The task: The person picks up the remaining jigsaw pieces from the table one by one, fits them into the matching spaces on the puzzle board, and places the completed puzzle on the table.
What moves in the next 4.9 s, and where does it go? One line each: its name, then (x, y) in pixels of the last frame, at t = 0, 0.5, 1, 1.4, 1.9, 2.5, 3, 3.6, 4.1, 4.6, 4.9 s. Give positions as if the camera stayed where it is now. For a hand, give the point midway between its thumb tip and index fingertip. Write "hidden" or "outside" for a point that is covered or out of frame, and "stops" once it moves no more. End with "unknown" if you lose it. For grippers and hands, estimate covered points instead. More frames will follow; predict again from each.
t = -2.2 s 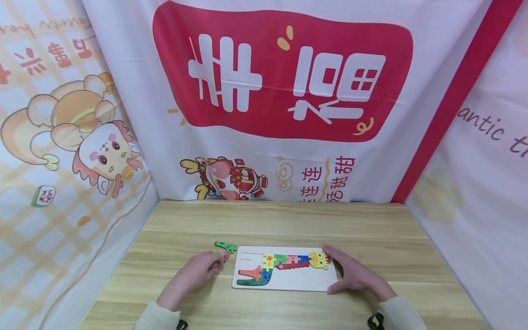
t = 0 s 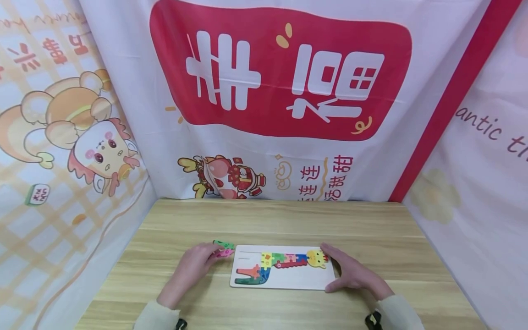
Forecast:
pink jigsaw piece: (224, 253) (228, 247) (232, 248) (238, 247) (251, 252) stops
left hand: (218, 253) (220, 248) (224, 248) (232, 248) (245, 252) (248, 254) (250, 256) (249, 255) stops

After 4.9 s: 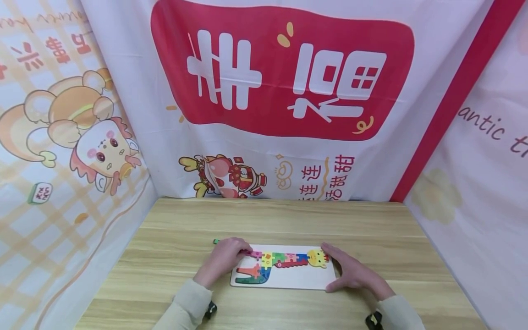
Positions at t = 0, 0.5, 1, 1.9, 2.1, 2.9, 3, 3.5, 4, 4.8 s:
green jigsaw piece: (216, 241) (216, 241) (219, 243) (225, 247) (227, 245) (237, 242) (238, 242) (240, 244) (246, 248) (254, 260)
left hand: (246, 252) (243, 251) (238, 246) (216, 246) (217, 247) (229, 244) (230, 244) (233, 245) (238, 249) (247, 260)

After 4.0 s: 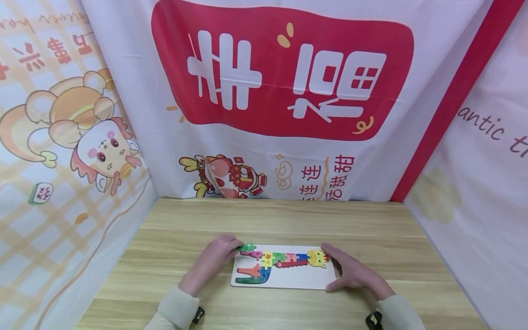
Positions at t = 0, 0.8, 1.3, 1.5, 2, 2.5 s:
green jigsaw piece: (247, 248) (254, 260) stops
left hand: (238, 249) (247, 260) stops

